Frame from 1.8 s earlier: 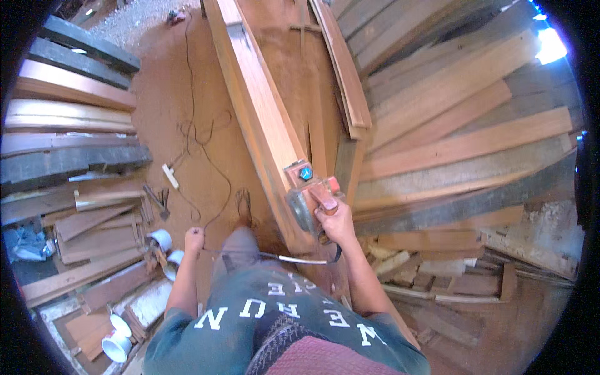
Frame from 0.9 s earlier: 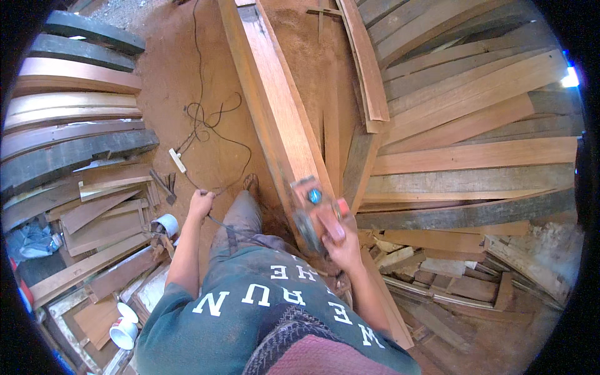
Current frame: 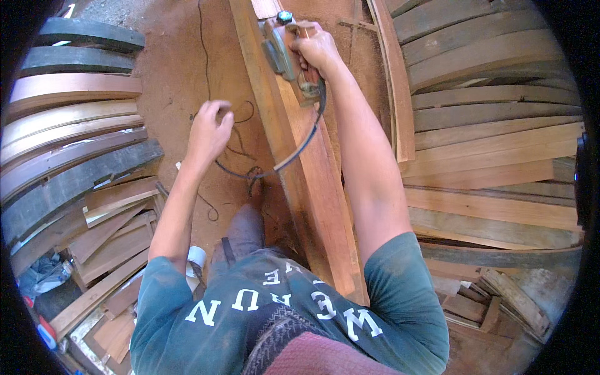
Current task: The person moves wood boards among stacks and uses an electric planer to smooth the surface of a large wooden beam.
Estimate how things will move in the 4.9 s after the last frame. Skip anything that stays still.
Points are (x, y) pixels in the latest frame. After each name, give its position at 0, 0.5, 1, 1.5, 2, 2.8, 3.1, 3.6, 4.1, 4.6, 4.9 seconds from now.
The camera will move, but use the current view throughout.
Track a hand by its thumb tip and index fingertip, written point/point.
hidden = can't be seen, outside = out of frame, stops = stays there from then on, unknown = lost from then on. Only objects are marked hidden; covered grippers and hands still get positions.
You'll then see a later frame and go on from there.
electric hand planer: (289, 52) (340, 225) (331, 172) (296, 54) (352, 252) (323, 104) (333, 145) (365, 292) (328, 210) (343, 264) (354, 295)
black power cord: (255, 176) (296, 157) (281, 233) (269, 202) (289, 276) (283, 203) (289, 224) (285, 290) (299, 287) (283, 280) (288, 292)
left hand: (228, 115)/(226, 108) (331, 205)/(335, 184) (273, 181)/(262, 160) (221, 177)/(224, 172) (247, 248)/(250, 243) (233, 223)/(236, 212) (237, 238)/(241, 228) (262, 268)/(267, 261) (248, 258)/(254, 248) (239, 254)/(247, 241) (263, 258)/(269, 245)
right hand: (295, 46)/(291, 39) (340, 240)/(345, 218) (338, 190)/(343, 175) (301, 42)/(298, 31) (359, 273)/(362, 258) (292, 57)/(286, 43) (312, 111)/(314, 88) (368, 314)/(374, 297) (336, 212)/(336, 186) (350, 284)/(356, 266) (353, 315)/(358, 309)

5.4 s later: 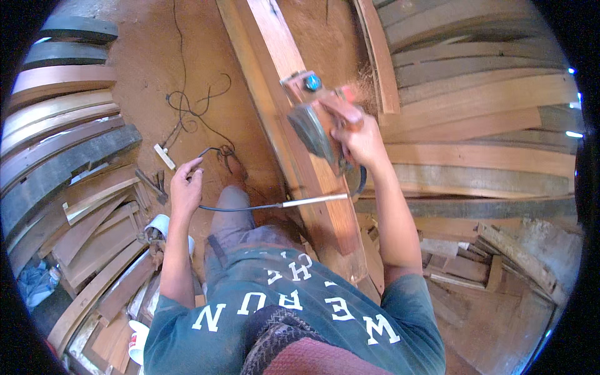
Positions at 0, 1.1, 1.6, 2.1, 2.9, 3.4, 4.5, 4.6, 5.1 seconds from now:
electric hand planer: (319, 117) (319, 140) outside outside outside outside outside outside outside
black power cord: (248, 208) (232, 163) (215, 71) (211, 62) (209, 46) (194, 8) (202, 32) (203, 20) outside
left hand: (199, 170)/(200, 159) (204, 111)/(208, 106) (201, 44)/(205, 41) (193, 38)/(195, 37) (188, 22)/(191, 23) (166, 7)/(168, 7) (182, 15)/(184, 17) (179, 9)/(182, 12) outside
right hand: (334, 132)/(334, 116) (327, 166)/(333, 156) (274, 1)/outside outside outside outside outside outside outside

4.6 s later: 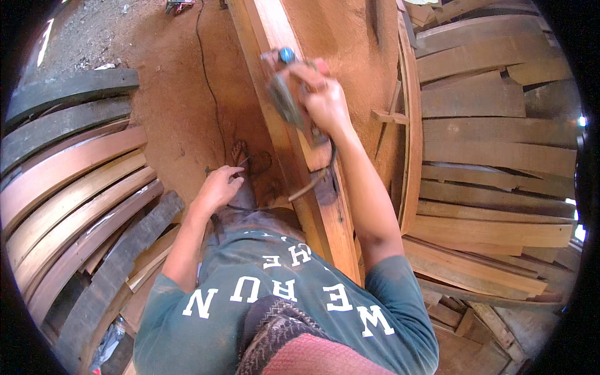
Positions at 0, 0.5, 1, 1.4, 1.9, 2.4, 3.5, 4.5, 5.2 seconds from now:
electric hand planer: (292, 89) (296, 81) (325, 173) (292, 49) outside (320, 167) outside (300, 75) outside
black power cord: (272, 204) (254, 162) (274, 198) (253, 152) (242, 103) (249, 166) (228, 63) (243, 113) (235, 33)
left hand: (241, 180)/(240, 171) (228, 134)/(230, 126) (258, 158)/(259, 148) (224, 115)/(226, 111) (194, 90)/(203, 86) (225, 128)/(236, 122) (199, 41)/(203, 39) (233, 71)/(234, 69) (196, 22)/(200, 26)
right hand: (302, 85)/(296, 76) (306, 85)/(300, 67) (328, 193)/(333, 179) (304, 57)/(300, 50) outside (322, 192)/(327, 182) outside (307, 95)/(310, 90) outside

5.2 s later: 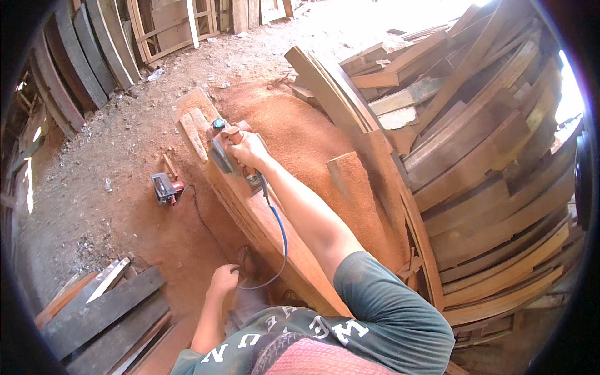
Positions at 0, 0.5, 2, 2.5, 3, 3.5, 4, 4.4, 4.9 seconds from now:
electric hand planer: (232, 152) (323, 281) (257, 210) (359, 304) (279, 219) (229, 156) (266, 215) (347, 301) (248, 187)
black power cord: (278, 274) (298, 315) (317, 282) (379, 331) (312, 270) (285, 234) (294, 267) (225, 255) (288, 267)
left hand: (235, 272)/(237, 268) (254, 297)/(257, 288) (249, 304)/(252, 296) (278, 312)/(279, 302) (310, 302)/(314, 291) (308, 301)/(322, 281) (260, 285)/(259, 276) (236, 329)/(235, 328) (229, 302)/(227, 299)
right hand: (227, 145)/(225, 143) (335, 296)/(334, 287) (266, 206)/(254, 193) (371, 324)/(368, 303) (294, 225)/(287, 206) (223, 137)/(221, 135) (275, 220)/(268, 205) (355, 319)/(356, 313) (255, 185)/(244, 175)

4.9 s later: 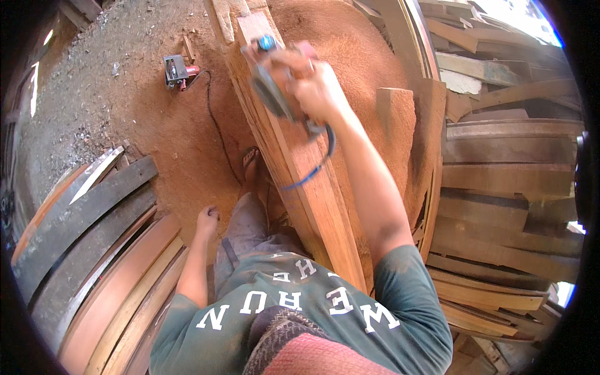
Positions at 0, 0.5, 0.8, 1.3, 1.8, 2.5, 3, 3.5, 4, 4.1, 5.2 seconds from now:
electric hand planer: (279, 82) (274, 53) (328, 220) (307, 176) (254, 22) (346, 261) (359, 307) (361, 301) (365, 306) (366, 306) (345, 237)
black power cord: (291, 186) (251, 124) (297, 249) (315, 245) (254, 141) (272, 206) stops
long wooden beam: (317, 187) (317, 187) (317, 187) (317, 187) (317, 187) (331, 224) (326, 254) (299, 246) (291, 215) (292, 215) (319, 188)
left hand: (216, 211)/(215, 207) (235, 131)/(233, 124) (265, 185)/(260, 185) (296, 248)/(300, 240) (242, 188)/(243, 180) (301, 180)/(272, 157) (315, 178)/(281, 150) (279, 197)/(245, 167) (287, 194)/(247, 169) (289, 192)/(248, 168) (236, 251)/(230, 247)
right hand: (290, 82)/(279, 66) (262, 35)/(259, 36) (339, 244)/(339, 232) (320, 197)/(320, 182) (247, 1)/(247, 5) (350, 276)/(349, 269) (355, 324)/(359, 319) (355, 317)/(358, 313) (358, 321)/(364, 315) (358, 321)/(364, 316) (352, 253)/(353, 243)

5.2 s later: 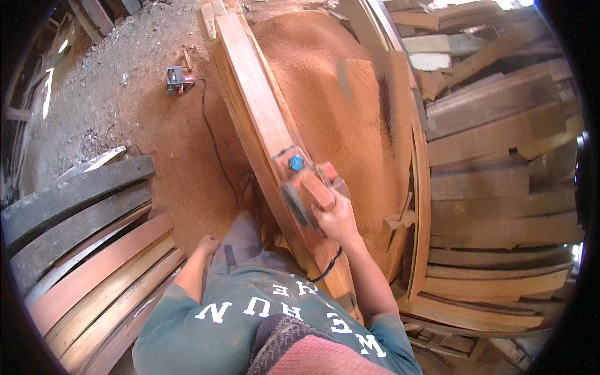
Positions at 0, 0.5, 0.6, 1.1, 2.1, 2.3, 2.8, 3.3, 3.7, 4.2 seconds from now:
electric hand planer: (306, 186) (239, 46) (243, 56) (340, 289) (246, 80) (230, 42) (233, 54) (332, 286) (332, 285) (312, 219)
black power cord: (217, 155) (244, 137) (236, 131) (259, 222) (257, 253) (258, 237) (234, 179) (256, 276) (271, 290) (247, 281)
left hand: (218, 239)/(214, 237) (226, 195)/(226, 198) (242, 194)/(246, 199) (242, 180)/(247, 184) (208, 211)/(210, 209) (209, 205)/(210, 202) (209, 222)/(209, 217) (228, 246)/(227, 239) (239, 254)/(237, 247) (226, 249)/(220, 241)
right hand: (316, 204)/(317, 194) (232, 36)/(238, 41) (236, 45)/(241, 49) (345, 307)/(346, 299) (254, 80)/(254, 75) (227, 31)/(229, 31) (226, 38)/(232, 44) (337, 306)/(339, 297) (339, 300)/(340, 290) (294, 174)/(293, 177)

